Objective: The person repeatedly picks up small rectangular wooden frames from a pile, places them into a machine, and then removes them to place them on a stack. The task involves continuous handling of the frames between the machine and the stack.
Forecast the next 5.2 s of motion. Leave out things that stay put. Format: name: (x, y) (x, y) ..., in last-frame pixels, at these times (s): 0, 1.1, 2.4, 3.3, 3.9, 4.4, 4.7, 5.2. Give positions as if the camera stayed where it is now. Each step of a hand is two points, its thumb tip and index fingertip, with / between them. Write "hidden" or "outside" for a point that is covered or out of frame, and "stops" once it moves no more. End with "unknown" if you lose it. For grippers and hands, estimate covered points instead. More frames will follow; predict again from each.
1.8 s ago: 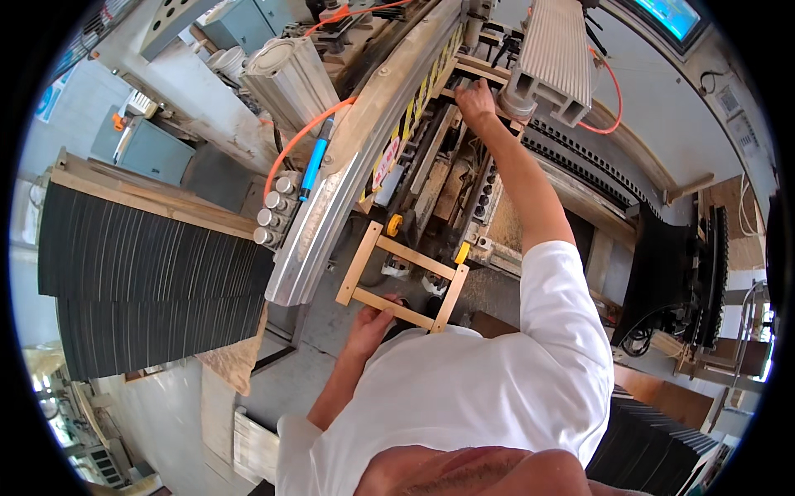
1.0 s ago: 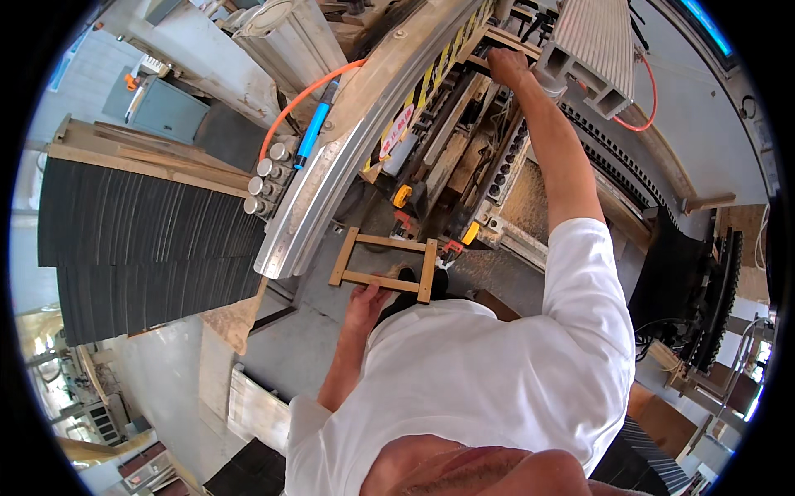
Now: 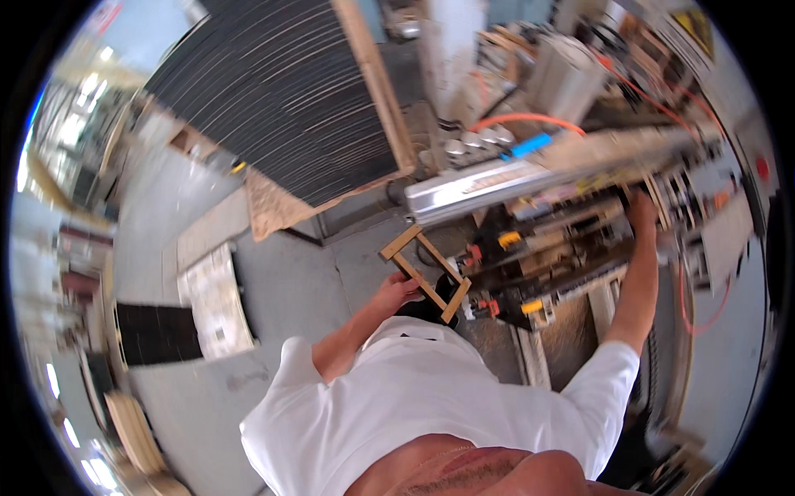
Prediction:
small rectangular wooden frame: (425, 273) (199, 29) hidden hidden hidden hidden hidden hidden
small rectangular wooden frame: (643, 202) (643, 214) (643, 214) (643, 214) (641, 210) (589, 246) (581, 249) (511, 277)
small rectangular wooden frame: hidden hidden outside (555, 455) (550, 428) (600, 287) (587, 254) (612, 235)
left hand: (417, 277)/(421, 275) (161, 46)/(172, 44) (478, 332)/(483, 333) (585, 238)/(586, 240) (634, 198)/(624, 202) (561, 252)/(569, 248) (556, 247)/(564, 247) (483, 266)/(493, 265)
right hand: (634, 204)/(635, 200) (567, 250)/(575, 244) outside (497, 471)/(517, 468) (510, 445)/(531, 441) (581, 300)/(592, 288) (567, 271)/(575, 255) (596, 249)/(601, 233)

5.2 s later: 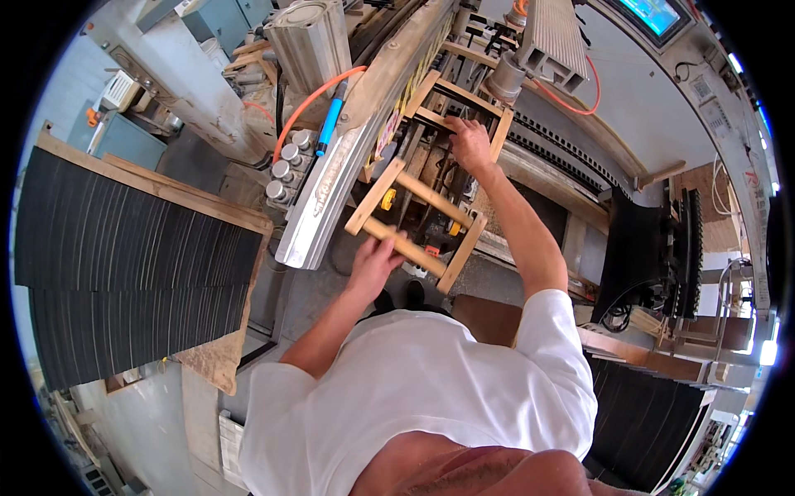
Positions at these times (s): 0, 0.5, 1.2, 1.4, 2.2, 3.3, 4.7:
small rectangular wooden frame: (416, 224) (379, 262) (369, 274) (379, 257) (347, 293) (31, 298) hidden
small rectangular wooden frame: (457, 114) (457, 82) (441, 68) (482, 58) (459, 65) (461, 77) (461, 77)
left hand: (389, 239)/(394, 229) (353, 289)/(355, 279) (353, 294)/(353, 289) (358, 274)/(360, 270) (344, 303)/(340, 298) unknown
right hand: (456, 136)/(448, 121) (453, 100)/(448, 89) (443, 83)/(437, 78) (483, 74)/(476, 66) (457, 79)/(452, 69) (445, 159)/(446, 144) (658, 451)/(676, 453)

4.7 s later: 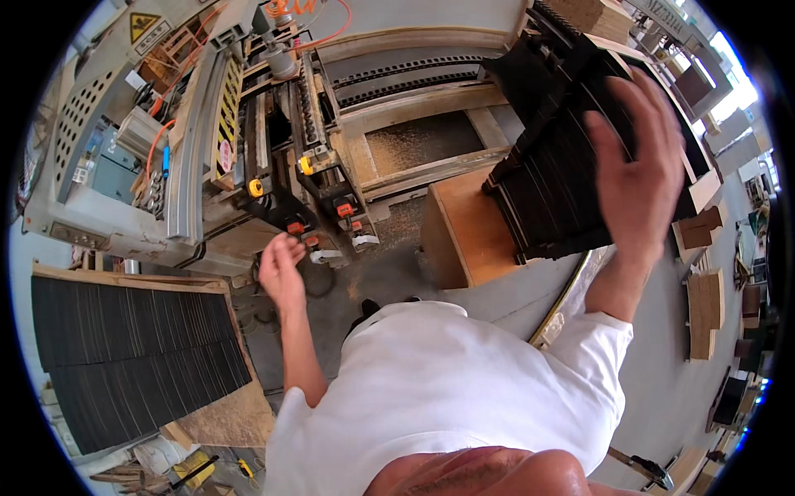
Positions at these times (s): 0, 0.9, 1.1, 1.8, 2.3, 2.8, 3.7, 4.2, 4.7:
small rectangular wooden frame: (266, 77) (266, 77) (264, 77) (275, 110) (274, 152) (264, 227) (276, 241) (278, 247) (220, 282)
small rectangular wooden frame: (656, 118) (537, 18) (403, 32) (280, 107) (281, 103) (272, 91) (266, 75) stops
left hand: (277, 243)/(285, 236) (262, 92)/(274, 99) (263, 88)/(272, 95) (282, 143)/(284, 137) (274, 182)/(277, 176) (270, 266)/(275, 258) (282, 271)/(288, 269) (286, 276)/(291, 274) (245, 320)/(241, 317)
right hand: (601, 113)/(618, 82) (573, 85)/(573, 65) (430, 82)/(424, 65) (297, 123)/(295, 118) (288, 119)/(283, 112) (277, 105)/(270, 100) (271, 83)/(268, 84) stops

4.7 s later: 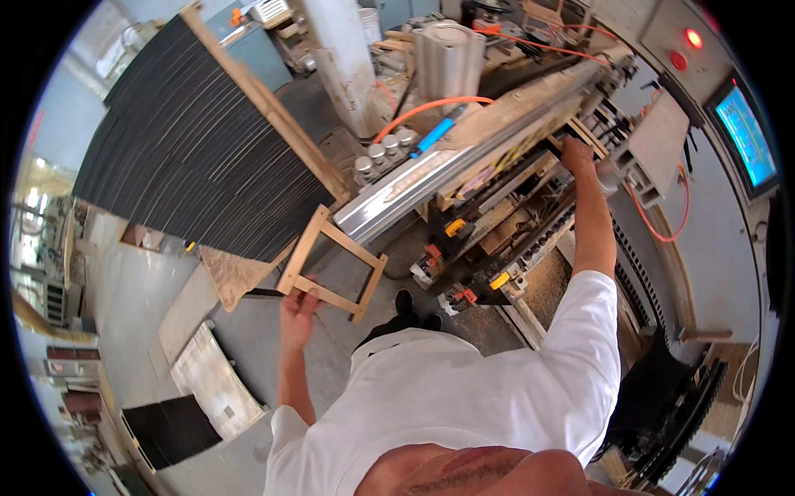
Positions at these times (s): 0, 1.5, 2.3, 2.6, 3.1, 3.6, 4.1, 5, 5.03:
small rectangular wooden frame: (574, 144) (589, 153) (589, 153) (589, 153) (589, 153) (572, 167) (538, 209) (409, 276) (405, 274)
small rectangular wooden frame: hidden hidden outside outside (568, 423) (576, 350) (545, 206) (573, 162) (575, 160)
left hand: (314, 291)/(315, 280) (189, 247)/(207, 244) (468, 365)/(471, 363) (493, 317)/(493, 317) (562, 165)/(555, 174) (559, 171)/(552, 172) (516, 223)/(523, 218) (383, 281)/(390, 274) (378, 280)/(386, 273)
right hand: (567, 152)/(567, 149) (482, 339)/(495, 326) outside outside (525, 444)/(545, 433) (552, 360)/(566, 343) (528, 230)/(530, 212) (561, 177)/(561, 165) (563, 174)/(563, 164)

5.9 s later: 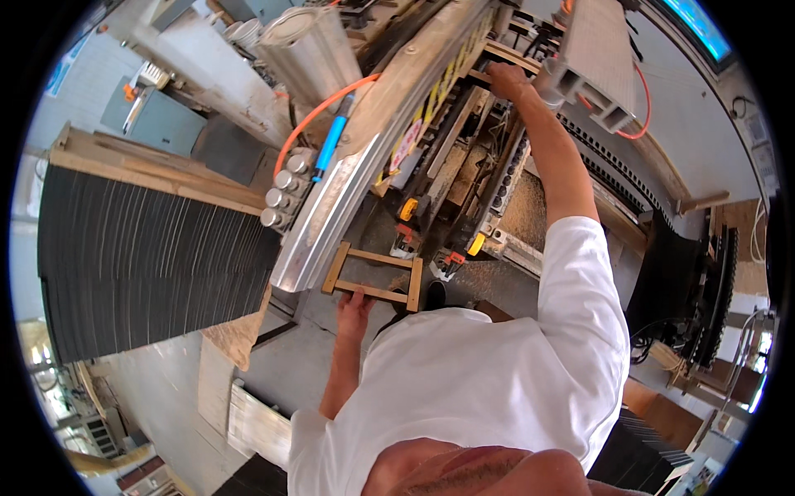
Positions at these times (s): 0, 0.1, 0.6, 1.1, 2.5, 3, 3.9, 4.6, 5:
small rectangular wooden frame: (373, 275) (375, 276) (383, 274) (327, 306) (38, 328) (36, 296) hidden hidden hidden
small rectangular wooden frame: hidden hidden hidden hidden hidden hidden outside (656, 467) (589, 370)
left hand: (359, 290)/(360, 284) (360, 289)/(361, 283) (366, 287)/(366, 282) (325, 315)/(322, 304) (42, 353)/(37, 335) (42, 285)/(37, 278) (472, 307)/(477, 297) (505, 179)/(507, 175) (493, 82)/(493, 96)
right hand: (498, 84)/(492, 76) (497, 84)/(491, 76) (492, 80)/(490, 73) (499, 80)/(495, 64) (441, 253)/(445, 235) (477, 299)/(481, 286) outside outside (555, 418)/(565, 412)

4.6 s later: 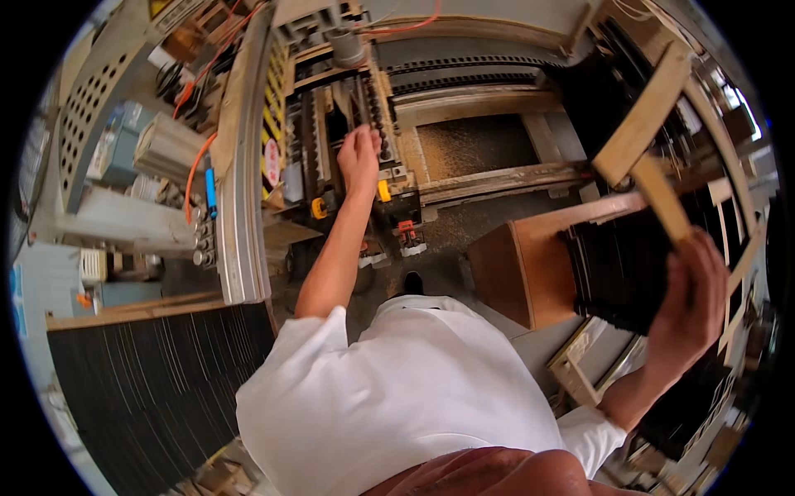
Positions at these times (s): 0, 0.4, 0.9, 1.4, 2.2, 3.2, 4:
small rectangular wooden frame: (325, 67) (326, 68) (340, 106) (338, 149) (325, 296) (349, 294) (343, 336)
small rectangular wooden frame: (683, 180) (537, 185) (406, 110) (345, 122) (322, 81) (314, 69) (322, 65)
left hand: (363, 130)/(368, 127) (319, 80)/(329, 90) (337, 125)/(341, 127) (344, 163)/(341, 157) (335, 322)/(327, 314) (361, 314)/(355, 310) (353, 343)/(348, 343)
right hand: (682, 259)/(691, 239) (549, 245)/(548, 229) (429, 146)/(425, 139) (358, 140)/(353, 130) (328, 96)/(321, 91) (319, 80)/(316, 79) (322, 74)/(316, 72)

